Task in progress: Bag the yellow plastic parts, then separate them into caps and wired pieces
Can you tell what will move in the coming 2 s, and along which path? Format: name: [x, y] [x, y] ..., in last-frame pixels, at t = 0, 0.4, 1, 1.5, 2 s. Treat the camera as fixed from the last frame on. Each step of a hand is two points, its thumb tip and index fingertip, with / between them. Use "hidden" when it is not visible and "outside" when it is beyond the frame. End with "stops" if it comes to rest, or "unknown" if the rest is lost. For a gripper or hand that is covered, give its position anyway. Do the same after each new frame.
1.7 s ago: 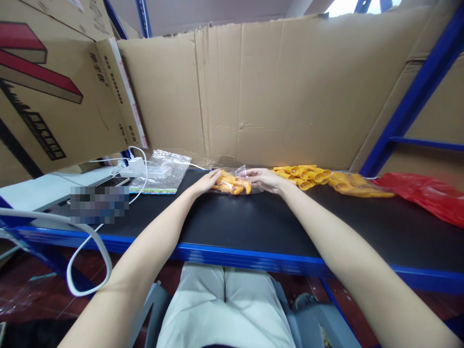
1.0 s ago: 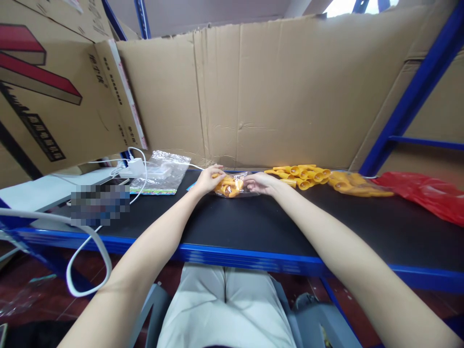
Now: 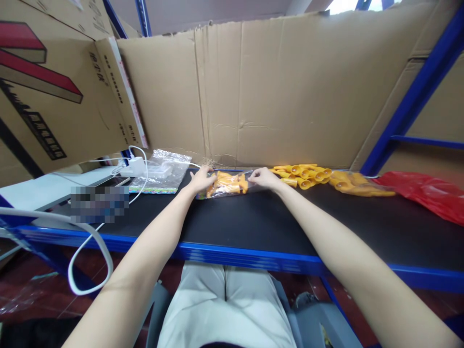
clear bag full of yellow parts: [228, 184] [231, 190] [238, 204] [235, 204] [231, 204]
left hand: [216, 176]/[215, 175] [221, 172]/[217, 183] [217, 180]/[214, 183] [217, 182]/[215, 177] [209, 183]/[215, 184]
right hand: [249, 180]/[251, 183] [260, 169]/[265, 177] [249, 180]/[250, 180] [250, 183]/[247, 178] [254, 185]/[251, 184]

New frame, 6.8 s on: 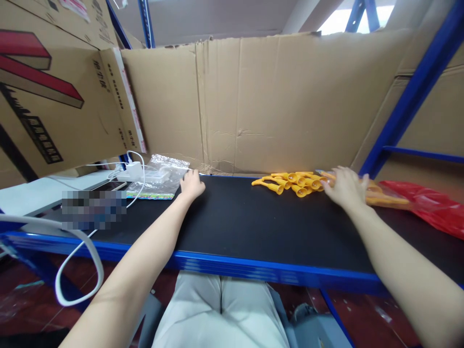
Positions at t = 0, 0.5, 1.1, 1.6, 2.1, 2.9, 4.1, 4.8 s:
clear bag with colorful header: [158, 178] [158, 178] [159, 177] [230, 172] [219, 184] [218, 186] [220, 187] [223, 187]
yellow plastic horn-shaped part: [270, 186] [270, 186] [270, 186] [270, 186] [270, 185] [259, 190] [257, 186] [247, 190]
left hand: [200, 182]/[200, 173] [180, 188]/[177, 179] [181, 184]/[180, 174] [220, 192]/[237, 184] [217, 186]/[219, 179] [220, 194]/[216, 187] [236, 194]/[229, 190] [242, 196]/[231, 191]
right hand: [324, 180]/[329, 171] [272, 174]/[269, 172] [270, 190]/[268, 185] [275, 188]/[272, 186] [277, 191]/[279, 191] [268, 194]/[267, 190] [264, 189]/[263, 184] [254, 196]/[252, 190]

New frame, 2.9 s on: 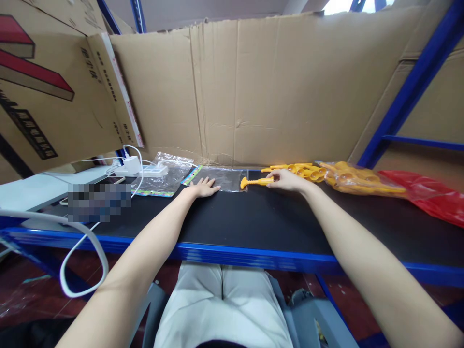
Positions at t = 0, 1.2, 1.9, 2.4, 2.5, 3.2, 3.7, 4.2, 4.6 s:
clear bag with colorful header: [218, 179] [219, 180] [222, 180] [226, 179] [227, 180] [228, 182] [231, 182] [238, 181] [243, 182]
yellow plastic horn-shaped part: [259, 182] [256, 178] [247, 183] [252, 182] [253, 182] [244, 183] [242, 182] [237, 184] [231, 187]
left hand: [220, 187]/[216, 180] [236, 187]/[229, 183] [242, 188]/[231, 184] [237, 192]/[238, 191] [238, 192]/[241, 192] [236, 182]/[233, 181] [203, 182]/[203, 181] [211, 185]/[214, 179] [212, 185]/[217, 178]
right hand: [268, 186]/[266, 182] [263, 181]/[263, 176] [254, 188]/[252, 182] [257, 186]/[257, 183] [257, 186]/[258, 184] [247, 190]/[246, 182] [246, 188]/[248, 185] [248, 191]/[245, 184] [243, 191]/[240, 187]

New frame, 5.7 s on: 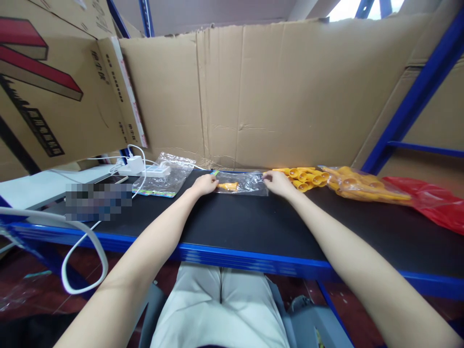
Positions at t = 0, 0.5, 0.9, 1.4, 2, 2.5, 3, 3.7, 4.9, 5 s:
clear bag with colorful header: [237, 184] [230, 188] [230, 188] [229, 188] [224, 184] [221, 183] [223, 184] [218, 184] [237, 191] [238, 191]
yellow plastic horn-shaped part: [227, 186] [217, 188] [218, 188] [217, 188] [215, 185] [214, 185] [213, 186] [202, 184] [223, 190] [224, 191]
yellow plastic horn-shaped part: [283, 172] [283, 172] [282, 173] [276, 164] [256, 184] [251, 181] [254, 192] [256, 184] [238, 184] [239, 184]
left hand: [217, 182]/[217, 185] [212, 180]/[216, 182] [212, 180]/[217, 183] [211, 180]/[216, 183] [207, 181]/[212, 182] [206, 180]/[211, 180] [211, 177]/[215, 174] [233, 187]/[234, 183] [219, 181]/[221, 178] [220, 181]/[224, 178]
right hand: [265, 181]/[261, 179] [284, 179]/[284, 174] [281, 182]/[288, 176] [284, 165]/[287, 162] [267, 181]/[267, 178] [260, 182]/[262, 179] [268, 194]/[262, 190] [265, 186]/[265, 186] [243, 190]/[242, 184] [244, 189]/[243, 184]

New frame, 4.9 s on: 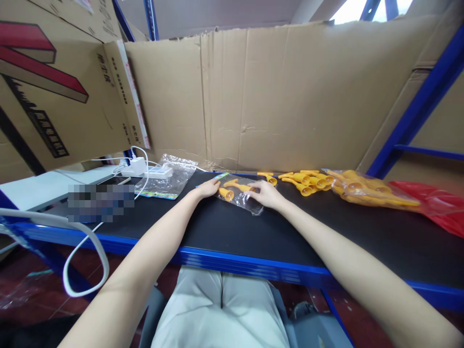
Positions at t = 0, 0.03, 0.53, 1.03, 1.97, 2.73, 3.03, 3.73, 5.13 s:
clear bag with colorful header: [239, 193] [240, 193] [247, 194] [246, 193] hidden [227, 184] [229, 188] stops
yellow plastic horn-shaped part: [225, 192] [226, 193] [235, 196] [231, 194] hidden [214, 188] [215, 192] [223, 197] [229, 196]
yellow plastic horn-shaped part: [240, 187] [241, 187] [244, 186] [239, 183] hidden [220, 178] [221, 180] [229, 185] [232, 183]
yellow plastic horn-shaped part: [269, 178] [269, 178] [269, 178] [269, 178] [271, 190] [269, 189] [269, 179] [255, 182] [242, 187]
left hand: [221, 183]/[223, 180] [222, 184]/[226, 181] [229, 189]/[238, 184] [224, 188]/[230, 184] unknown
right hand: [245, 193]/[244, 187] [246, 192]/[245, 187] [248, 191]/[248, 188] [260, 180]/[260, 183] [274, 179]/[268, 185] [280, 193]/[277, 192] [276, 185]/[276, 185] [260, 187]/[260, 188] [250, 192]/[246, 187]

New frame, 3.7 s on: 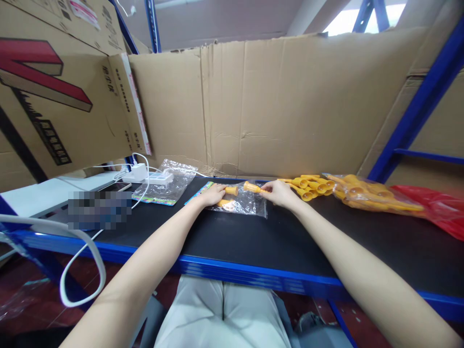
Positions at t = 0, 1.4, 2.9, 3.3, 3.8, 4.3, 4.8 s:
clear bag with colorful header: [233, 199] [232, 196] [231, 197] [235, 198] [239, 199] [241, 198] [244, 198]
yellow plastic horn-shaped part: [255, 189] [242, 194] [240, 193] stops
left hand: [225, 190]/[228, 187] [230, 189]/[228, 181] [233, 189]/[230, 184] [234, 191]/[232, 185] unknown
right hand: [261, 193]/[261, 194] [251, 198]/[246, 192] [249, 200]/[244, 195] [243, 204]/[239, 200] [241, 205]/[239, 202] unknown

